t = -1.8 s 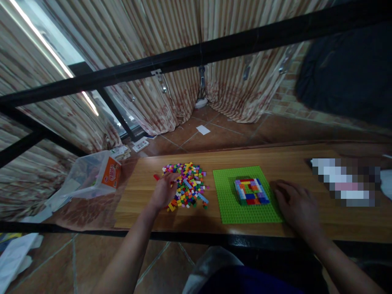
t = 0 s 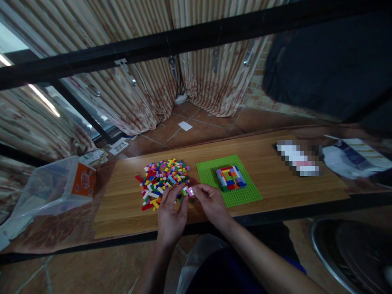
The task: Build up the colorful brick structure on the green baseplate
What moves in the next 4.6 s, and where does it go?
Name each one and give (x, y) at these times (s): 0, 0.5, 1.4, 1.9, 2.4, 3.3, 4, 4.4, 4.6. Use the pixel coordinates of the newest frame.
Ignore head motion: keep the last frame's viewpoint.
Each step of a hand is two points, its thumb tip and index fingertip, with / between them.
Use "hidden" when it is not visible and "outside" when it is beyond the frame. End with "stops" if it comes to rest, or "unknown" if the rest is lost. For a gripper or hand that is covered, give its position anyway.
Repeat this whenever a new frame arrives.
small lime green brick: (184, 193) (187, 207) (185, 219) (180, 200) (177, 186) (176, 199) (189, 202) (198, 204) (203, 206)
small pink-purple brick: (190, 192) (193, 205) (193, 221) hidden hidden hidden hidden hidden hidden
left hand: (186, 196)/(185, 185) (195, 208)/(190, 200) (196, 225)/(191, 214) (175, 186)/(176, 180) (180, 187)/(175, 180) (183, 200)/(180, 194) (190, 205)/(188, 197) (199, 205)/(195, 202) (204, 206)/(201, 205)
right hand: (193, 188)/(190, 193) (196, 205)/(194, 209) (197, 211)/(196, 217) (191, 184)/(190, 187) (185, 185)/(182, 182) (196, 189)/(191, 191) (193, 208)/(185, 198) (201, 209)/(194, 203) (206, 209)/(200, 207)

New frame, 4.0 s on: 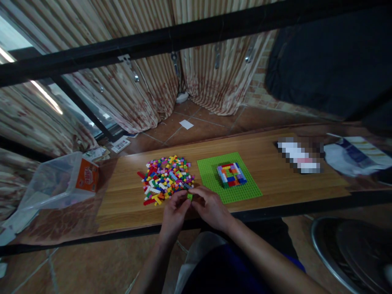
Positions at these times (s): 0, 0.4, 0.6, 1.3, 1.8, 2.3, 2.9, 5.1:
small lime green brick: (190, 197) (199, 199) (203, 201) (230, 173) (229, 174) hidden hidden hidden
left hand: (191, 200)/(189, 193) (199, 200)/(196, 198) (204, 201)/(201, 200) (205, 204)/(203, 203) (206, 204)/(206, 203) (230, 189)/(228, 174) (227, 186)/(227, 175) unknown
right hand: (194, 203)/(186, 193) (202, 205)/(194, 198) (206, 204)/(201, 202) (234, 174)/(231, 171) (232, 175)/(229, 172) (232, 174)/(229, 171) (232, 175)/(228, 172) (212, 200)/(204, 197)

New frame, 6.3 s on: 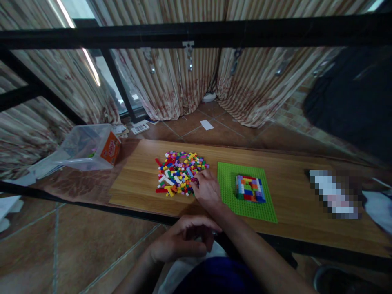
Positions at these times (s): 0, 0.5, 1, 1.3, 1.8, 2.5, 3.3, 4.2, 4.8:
small magenta brick: (194, 180) (204, 181) (227, 208) (237, 207) (264, 199) (266, 191) (249, 179) stops
left hand: (208, 252)/(223, 232) (212, 224)/(216, 215) (228, 212)/(228, 209) (237, 211)/(236, 210) (240, 205)/(240, 203) (237, 204)/(237, 203) (236, 204)/(237, 203) (235, 205)/(236, 204) (245, 181)/(249, 181)
right hand: (193, 181)/(193, 180) (204, 180)/(200, 179) (231, 207)/(228, 211) (241, 212)/(234, 206) (270, 202)/(263, 199) (272, 197)/(266, 195) (252, 179)/(250, 179) stops

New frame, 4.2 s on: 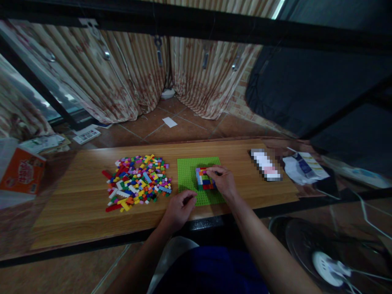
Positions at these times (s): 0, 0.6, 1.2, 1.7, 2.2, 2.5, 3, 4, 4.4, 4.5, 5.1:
left hand: (196, 199)/(197, 198) (202, 175)/(205, 173) (203, 171)/(204, 173) (193, 171)/(198, 170) (168, 211)/(172, 207) (159, 213)/(165, 210) (166, 214)/(171, 209) (166, 215)/(170, 210) (166, 216)/(170, 211) stops
right hand: (207, 171)/(206, 171) (207, 171)/(206, 170) (212, 169)/(208, 168) (214, 168)/(211, 167) (180, 196)/(174, 198) (170, 192)/(166, 196) (158, 173)/(156, 173) (165, 173)/(160, 175) (146, 180)/(145, 180) (147, 181)/(145, 181) (143, 183)/(144, 181)

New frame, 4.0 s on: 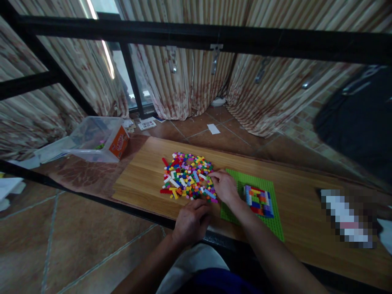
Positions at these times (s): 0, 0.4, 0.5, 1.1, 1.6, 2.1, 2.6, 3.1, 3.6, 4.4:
left hand: (208, 217)/(213, 214) (208, 218)/(213, 216) (208, 218)/(214, 216) (208, 218)/(213, 218) (208, 218)/(213, 215) (206, 218)/(210, 216) (207, 219)/(213, 217) (207, 222)/(208, 221) (206, 215)/(211, 215) (197, 194)/(195, 189)
right hand: (213, 176)/(207, 177) (196, 177)/(194, 176) (196, 177)/(193, 177) (194, 179)/(193, 177) (203, 177)/(202, 176) (187, 182)/(185, 181) (197, 179)/(193, 180) (181, 192)/(179, 192) (193, 183)/(188, 182) (197, 192)/(191, 190)

